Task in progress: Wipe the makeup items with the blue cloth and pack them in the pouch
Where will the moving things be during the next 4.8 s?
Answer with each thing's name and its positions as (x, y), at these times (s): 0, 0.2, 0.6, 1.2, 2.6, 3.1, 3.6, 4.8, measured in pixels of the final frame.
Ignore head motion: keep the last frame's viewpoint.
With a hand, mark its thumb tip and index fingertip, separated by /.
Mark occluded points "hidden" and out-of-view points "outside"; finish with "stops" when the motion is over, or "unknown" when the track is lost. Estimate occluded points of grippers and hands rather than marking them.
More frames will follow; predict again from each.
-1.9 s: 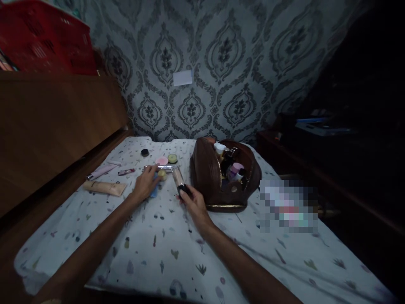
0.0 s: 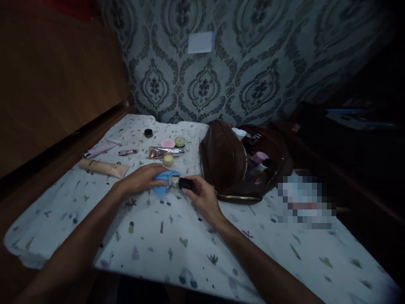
blue cloth: (163, 182) (159, 182) (161, 186) (170, 190) (181, 205) (174, 180) (181, 198) (190, 205)
beige foundation bottle with black cap: (180, 182) (179, 182) (180, 184) (190, 179) (193, 179) (185, 193) (191, 177) (193, 179)
left hand: (168, 183)/(173, 173) (164, 185)/(169, 173) (169, 186)/(168, 182) (176, 186)/(172, 188) (181, 204)/(190, 200) (176, 173)/(178, 168) (183, 196)/(189, 192) (190, 207)/(204, 203)
right hand: (183, 188)/(183, 180) (184, 186)/(185, 179) (184, 188)/(183, 180) (187, 183)/(189, 176) (198, 173)/(198, 173) (186, 187)/(180, 179) (193, 178)/(194, 171) (196, 176)/(196, 177)

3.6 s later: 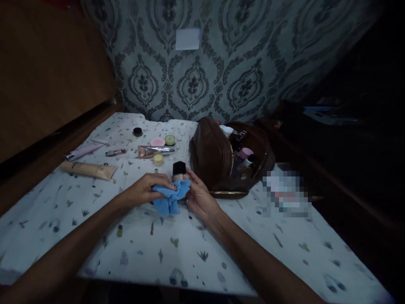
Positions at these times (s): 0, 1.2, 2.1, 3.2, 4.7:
blue cloth: (170, 198) (179, 204) (181, 211) (173, 208) (231, 192)
beige foundation bottle with black cap: (180, 176) (182, 177) (183, 179) (189, 180) (353, 151)
left hand: (172, 195)/(178, 191) (179, 206)/(192, 201) (181, 210)/(194, 205) (183, 201)/(177, 204) (245, 184)/(236, 168)
right hand: (182, 176)/(183, 169) (185, 174)/(185, 175) (185, 171)/(180, 179) (191, 168)/(186, 169) (348, 145)/(347, 135)

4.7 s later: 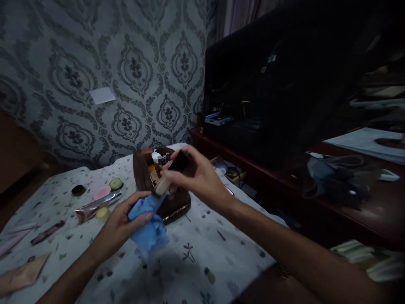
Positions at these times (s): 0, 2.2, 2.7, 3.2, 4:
blue cloth: (148, 225) (152, 203) (152, 204) (153, 203) (145, 218)
left hand: (152, 213)/(154, 197) (151, 210)/(155, 186) (150, 212)/(153, 188) (150, 208)/(154, 187) (133, 223)/(144, 202)

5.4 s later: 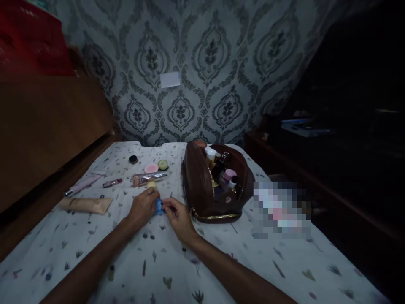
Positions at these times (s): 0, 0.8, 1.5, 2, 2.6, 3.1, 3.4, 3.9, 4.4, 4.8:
blue cloth: (159, 207) (157, 203) (155, 199) (144, 217) (160, 210) (155, 213) (152, 217) (154, 219) (152, 215) (149, 218)
green jar with dark lid: (163, 165) (165, 164) (163, 189) (158, 210) (166, 215) (162, 213) (162, 215) stops
left hand: (152, 198)/(158, 201) (168, 167)/(162, 162) (163, 194)/(163, 181) (149, 207)/(157, 196) (160, 219)/(163, 201) (155, 217)/(150, 214) (157, 219)/(153, 207) (160, 221)/(160, 206) (160, 219)/(158, 204) (158, 215)/(154, 214)
right hand: (165, 208)/(160, 204) (167, 209)/(161, 202) (171, 195)/(169, 188) (164, 204)/(164, 197) (156, 224)/(157, 209) stops

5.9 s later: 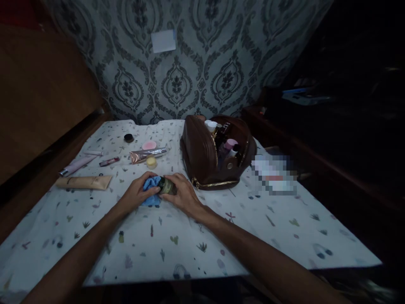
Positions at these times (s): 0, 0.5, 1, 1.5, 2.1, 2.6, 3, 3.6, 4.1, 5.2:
blue cloth: (151, 190) (151, 190) (151, 190) (153, 191) (152, 191) (152, 192) (152, 193) (151, 178) (153, 191) (160, 186)
left hand: (160, 186)/(159, 177) (160, 189)/(160, 174) (161, 189)/(160, 176) (162, 190)/(160, 180) (161, 190)/(161, 181) (161, 193)/(162, 180) (162, 193)/(162, 182) (158, 185)/(158, 166) (162, 184)/(157, 189) (162, 191)/(167, 187)
right hand: (160, 195)/(160, 178) (160, 195)/(161, 177) (159, 197)/(160, 178) (159, 197)/(159, 179) (158, 198)/(159, 181) (159, 198)/(160, 183) (159, 200)/(160, 184) (163, 192)/(165, 177) (161, 190)/(172, 176) (162, 192)/(164, 177)

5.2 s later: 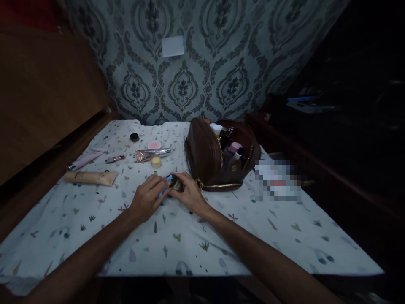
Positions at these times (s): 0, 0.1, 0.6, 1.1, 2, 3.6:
green jar with dark lid: (175, 183) (174, 180) (168, 180) (172, 180) (190, 161) (213, 117)
left hand: (168, 189)/(173, 185) (165, 184)/(168, 180) (170, 189)/(169, 172) (168, 190)/(176, 177) (177, 170)/(175, 168) unknown
right hand: (167, 190)/(169, 176) (168, 186)/(171, 174) (172, 183)/(170, 170) (174, 179)/(173, 176) (184, 172)/(187, 150) (214, 122)/(214, 118)

